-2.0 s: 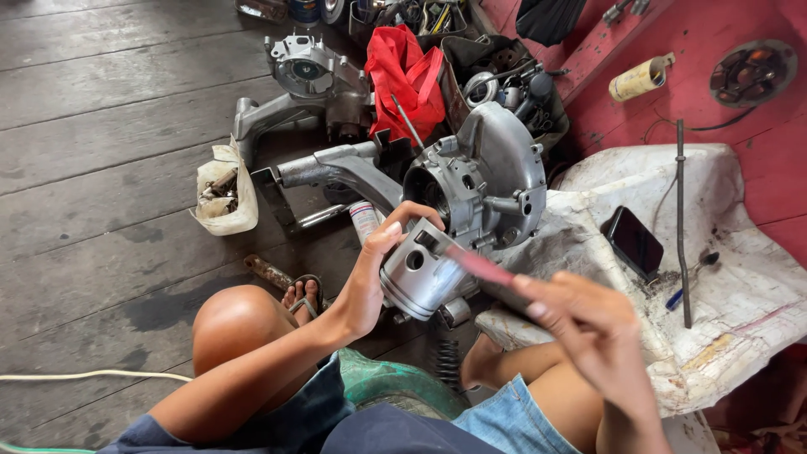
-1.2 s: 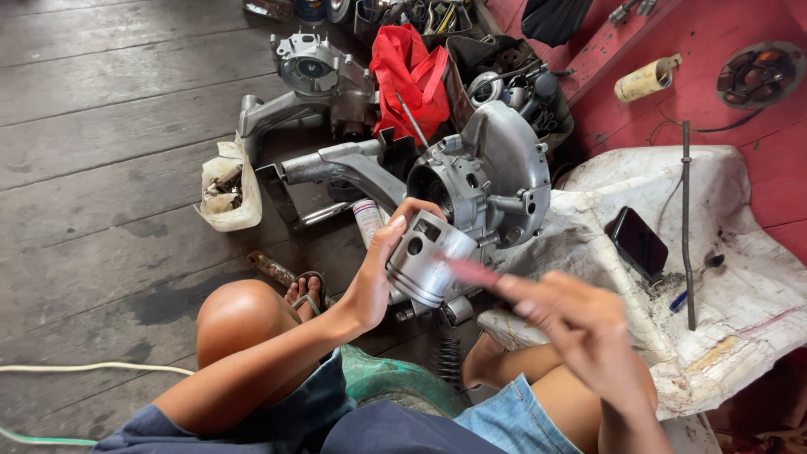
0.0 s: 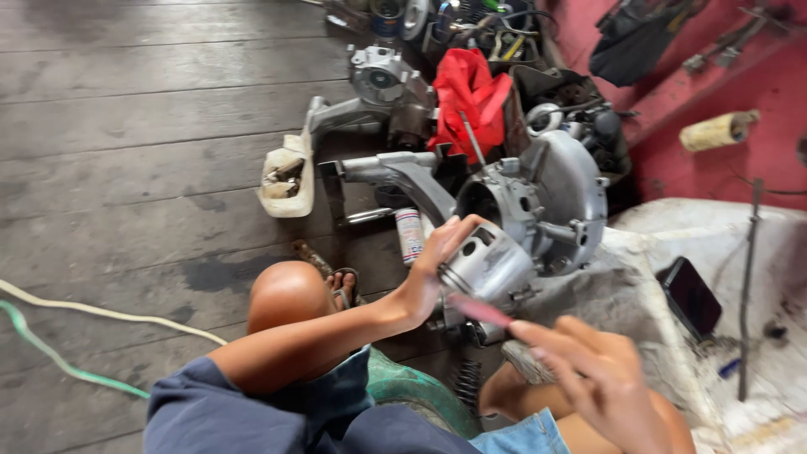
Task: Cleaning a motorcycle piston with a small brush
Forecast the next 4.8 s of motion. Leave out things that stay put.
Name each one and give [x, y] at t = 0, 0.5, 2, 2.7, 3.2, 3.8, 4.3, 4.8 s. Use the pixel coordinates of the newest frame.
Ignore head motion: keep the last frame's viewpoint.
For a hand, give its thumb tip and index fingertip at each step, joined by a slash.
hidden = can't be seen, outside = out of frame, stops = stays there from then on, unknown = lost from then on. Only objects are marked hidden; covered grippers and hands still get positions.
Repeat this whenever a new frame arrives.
silver metal piston: [487, 267] [475, 248] [466, 266] [492, 288] [501, 284] stops
small red brush: [497, 318] [533, 271] [532, 287] [561, 282] [515, 341] [519, 332] [513, 340] [555, 312]
left hand: [453, 223]/[487, 236] [436, 210]/[454, 201] [441, 216]/[482, 233] [485, 241]/[516, 255] [493, 240]/[522, 258] [487, 233]/[523, 257] [496, 246]/[523, 262] [499, 246]/[522, 259]
right hand: [554, 349]/[528, 321] [557, 318]/[546, 292] [562, 332]/[543, 314] [596, 333]/[592, 307] [575, 365]/[549, 343] [578, 364]/[552, 336] [589, 361]/[556, 343] [589, 349]/[575, 326]

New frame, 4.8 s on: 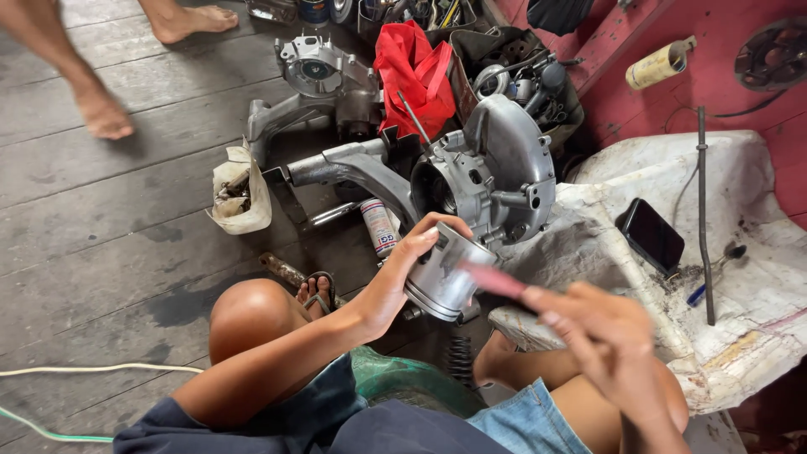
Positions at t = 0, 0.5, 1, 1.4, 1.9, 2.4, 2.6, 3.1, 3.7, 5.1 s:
small red brush: [509, 286] [518, 265] [487, 294] [513, 282] [511, 286] [470, 314] [503, 289] [511, 276] [509, 275] [488, 287]
right hand: [547, 317]/[529, 297] [552, 313]/[535, 291] [536, 317]/[510, 300] [553, 317]/[529, 295] [551, 322]/[527, 301] [533, 333]/[507, 310] [545, 319]/[525, 295] [546, 318]/[533, 294] [545, 320]/[527, 296] [539, 306]/[512, 291]

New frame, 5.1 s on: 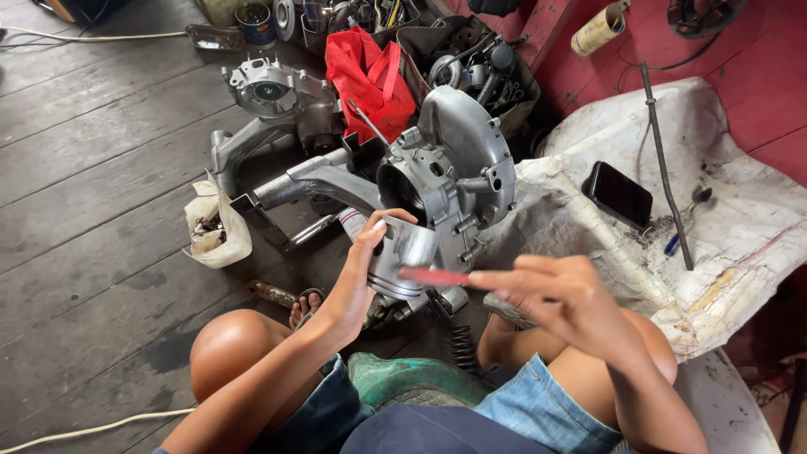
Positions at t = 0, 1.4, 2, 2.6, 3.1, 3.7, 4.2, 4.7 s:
small red brush: [451, 277] [452, 290] [464, 271] [478, 258] [454, 295] [462, 279] [439, 296] [448, 273]
right hand: [503, 288]/[474, 277] [505, 294]/[478, 287] [512, 287]/[487, 283] [520, 287]/[499, 285] [505, 307]/[480, 284] [510, 299]/[483, 278] [494, 308]/[468, 286] [497, 294]/[476, 270]

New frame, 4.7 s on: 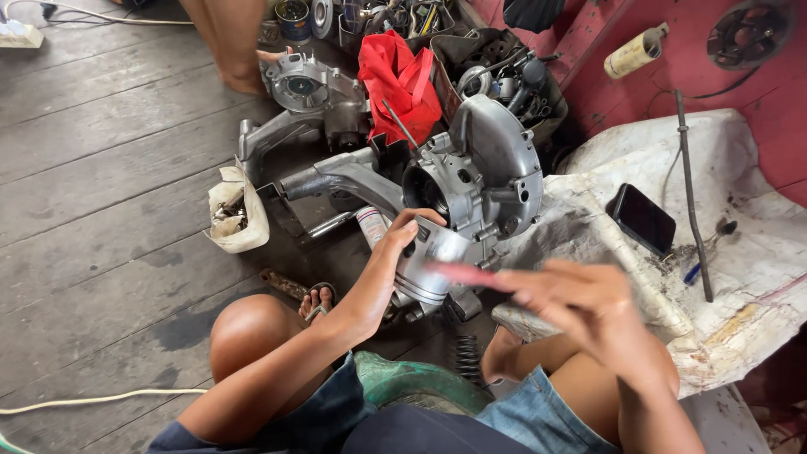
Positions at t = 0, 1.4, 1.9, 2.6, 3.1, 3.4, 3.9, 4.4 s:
small red brush: [478, 276] [506, 262] [469, 295] [500, 266] [475, 296] [473, 292] [469, 285] [489, 250]
right hand: [526, 301]/[507, 276] [546, 296]/[524, 283] [528, 311]/[500, 291] [543, 298]/[525, 289] [533, 312]/[504, 286] [528, 307]/[502, 286] [523, 299]/[500, 288] [517, 286]/[494, 269]

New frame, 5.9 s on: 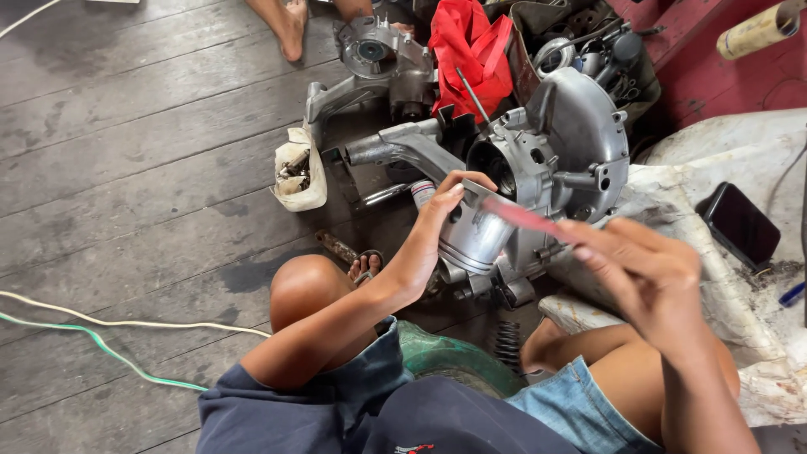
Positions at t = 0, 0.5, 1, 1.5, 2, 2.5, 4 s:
small red brush: [536, 222] [486, 257] [529, 231] [517, 260] [501, 268] [577, 244] [537, 237]
left hand: [457, 187]/[490, 194] [446, 182]/[477, 189] [441, 183]/[475, 191] [456, 186]/[483, 190] [465, 195]/[484, 194] [465, 193]/[501, 209] [477, 192]/[495, 201]
right hand: [575, 261]/[559, 241] [553, 278]/[523, 248] [570, 267]/[554, 240] [571, 288]/[547, 262] [564, 292]/[538, 269] [604, 274]/[599, 253] [573, 287]/[568, 264]

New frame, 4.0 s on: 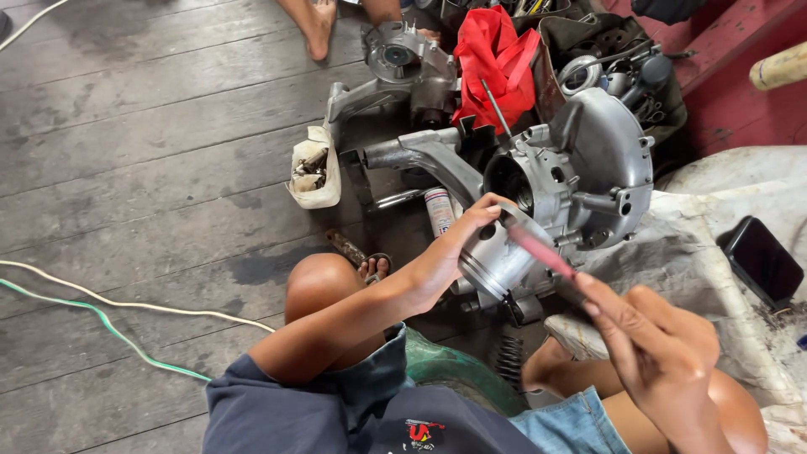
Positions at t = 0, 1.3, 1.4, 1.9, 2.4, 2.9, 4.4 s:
silver metal piston: [502, 252] [522, 248] [536, 261] [658, 414] [598, 390] [558, 247] [467, 214]
small red brush: [552, 260] [611, 235] [641, 244] [798, 260] outside [651, 331] [511, 261]
left hand: [494, 209]/[512, 219] [515, 207]/[538, 212] [520, 222]/[545, 221] [640, 364]/[672, 358] [576, 360]/[610, 350] [534, 207]/[573, 197] [397, 150]/[496, 144]
right hand: [585, 314]/[582, 290] [663, 287]/[655, 259] [695, 296]/[711, 256] [795, 273]/[795, 277] outside [673, 351]/[682, 338] [553, 288]/[547, 269]

